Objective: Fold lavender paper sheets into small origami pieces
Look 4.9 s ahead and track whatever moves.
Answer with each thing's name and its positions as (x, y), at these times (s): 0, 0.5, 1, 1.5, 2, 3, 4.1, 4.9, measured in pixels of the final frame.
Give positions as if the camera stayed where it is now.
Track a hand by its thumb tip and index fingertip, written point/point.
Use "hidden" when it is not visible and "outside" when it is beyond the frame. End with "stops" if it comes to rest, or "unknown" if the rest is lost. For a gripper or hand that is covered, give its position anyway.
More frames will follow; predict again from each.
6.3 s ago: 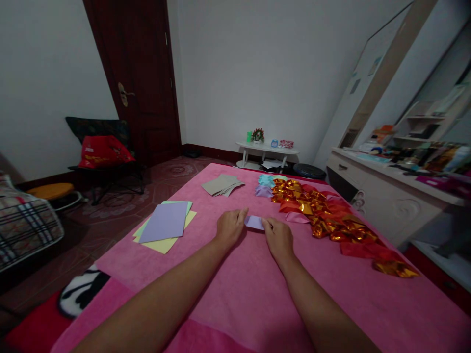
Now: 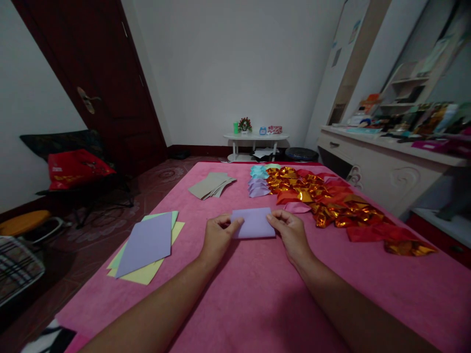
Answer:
lavender paper sheet: (253, 223) (255, 222) (256, 223) (257, 224) (257, 224) (257, 224) (257, 228) (260, 237)
left hand: (243, 220)/(243, 223) (240, 218)/(242, 224) (241, 218)/(241, 221) (242, 219)/(240, 224) (242, 220)/(240, 226) (242, 219)/(240, 223) (240, 221)/(231, 216) (245, 235)/(254, 235)
right hand: (267, 216)/(269, 218) (271, 215)/(273, 219) (271, 214)/(276, 219) (272, 214)/(276, 219) (272, 214)/(275, 217) (273, 214)/(275, 216) (270, 218)/(276, 224) (270, 227)/(273, 230)

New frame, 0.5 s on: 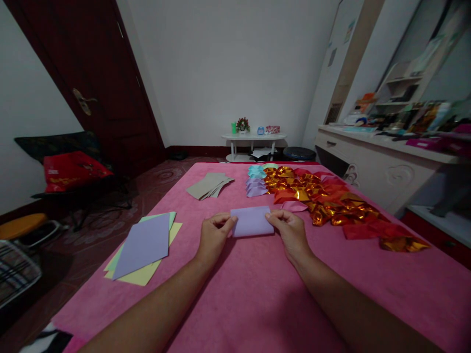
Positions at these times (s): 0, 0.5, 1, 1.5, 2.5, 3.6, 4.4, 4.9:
lavender paper sheet: (252, 222) (253, 223) (254, 224) (254, 224) (254, 224) (254, 228) (257, 237) (255, 237)
left hand: (237, 217)/(239, 224) (238, 218)/(238, 221) (239, 219)/(237, 224) (238, 220)/(237, 226) (239, 218)/(237, 222) (237, 221)/(228, 216) (243, 234)/(252, 235) (250, 247)/(251, 233)
right hand: (267, 215)/(270, 218) (267, 213)/(272, 218) (268, 213)/(273, 218) (268, 213)/(272, 217) (269, 213)/(272, 215) (267, 217)/(273, 223) (267, 227)/(270, 229) (266, 220)/(267, 219)

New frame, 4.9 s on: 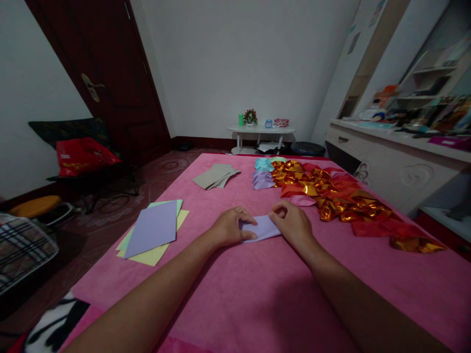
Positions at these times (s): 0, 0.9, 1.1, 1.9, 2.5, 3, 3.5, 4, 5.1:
lavender paper sheet: (261, 228) (252, 230) (255, 228) (253, 209) (253, 201) (260, 195) (264, 198) (265, 212) (257, 201)
left hand: (256, 238)/(257, 224) (250, 243)/(256, 223) (253, 238)/(253, 223) (242, 203)/(239, 207) (262, 214)/(259, 221) (249, 206)/(249, 223) (251, 207)/(251, 224) (256, 214)/(252, 222) (245, 205)/(239, 209)
right hand: (273, 212)/(274, 211) (250, 228)/(255, 209) (260, 224)/(264, 205) (264, 210)/(266, 220) (267, 209)/(266, 224) (271, 206)/(271, 222) unknown

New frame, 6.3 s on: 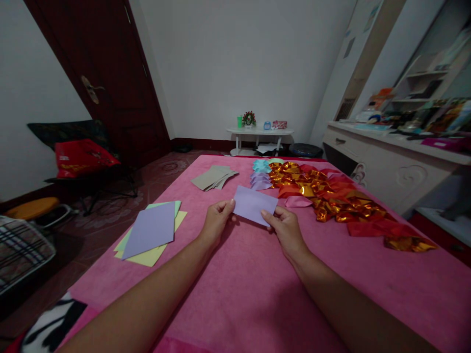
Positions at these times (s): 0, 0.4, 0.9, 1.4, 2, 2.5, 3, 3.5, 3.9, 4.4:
left hand: (235, 200)/(236, 214) (232, 198)/(236, 213) (235, 199)/(240, 215) (235, 200)/(243, 212) (237, 201)/(243, 207) (233, 198)/(237, 210) (233, 198)/(239, 208) (233, 198)/(244, 207) (238, 203)/(241, 211) (235, 199)/(243, 208)

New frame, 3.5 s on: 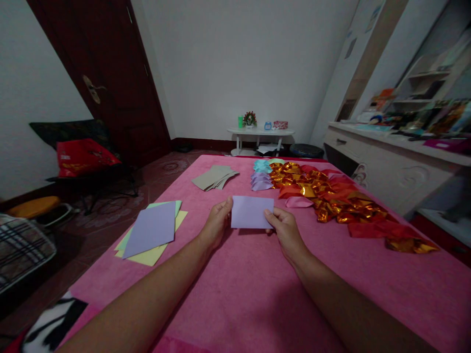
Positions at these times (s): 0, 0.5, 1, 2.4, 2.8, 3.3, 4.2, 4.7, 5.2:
lavender paper sheet: (252, 212) (254, 213) (254, 211) (254, 214) (255, 215) (255, 217) (258, 210) (258, 198) (255, 201)
left hand: (233, 198)/(244, 207) (238, 203)/(241, 211) (236, 199)/(244, 208) (238, 202)/(240, 213) (239, 206)/(240, 214) (240, 206)/(237, 215) (244, 206)/(242, 199) (252, 212)/(249, 222) (250, 213)/(244, 223)
right hand: (265, 211)/(263, 219) (265, 210)/(263, 218) (266, 209)/(266, 220) (265, 210)/(264, 219) (265, 210)/(265, 220) (264, 210)/(264, 220) (270, 207)/(270, 216) (259, 212)/(261, 220) (275, 206)/(278, 225)

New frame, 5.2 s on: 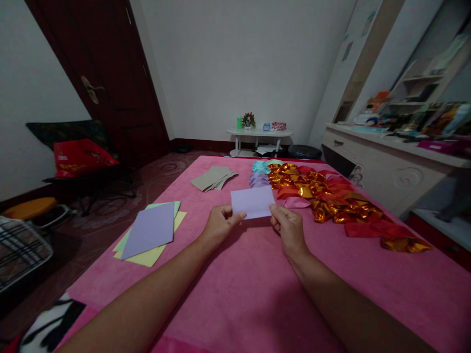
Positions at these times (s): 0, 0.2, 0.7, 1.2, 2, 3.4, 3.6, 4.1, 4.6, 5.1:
lavender paper sheet: (253, 202) (240, 193) (253, 204) (253, 211) (249, 217) (252, 223) (252, 224) (252, 226) (252, 229) (254, 234)
left hand: (249, 213)/(242, 224) (236, 203)/(231, 215) (259, 217)/(256, 222) (242, 208)/(243, 220) (245, 214)/(240, 198) (244, 218)/(244, 209) (245, 218)/(243, 209) (244, 217)/(241, 215) (245, 214)/(245, 216) (242, 259)/(251, 262)
right hand: (273, 207)/(276, 225) (279, 203)/(277, 219) (260, 211)/(260, 226) (264, 211)/(265, 213) (263, 215)/(262, 204) (262, 214)/(262, 213) (261, 215)/(262, 213) (261, 215)/(261, 214) (255, 223)/(253, 221) (272, 248)/(257, 248)

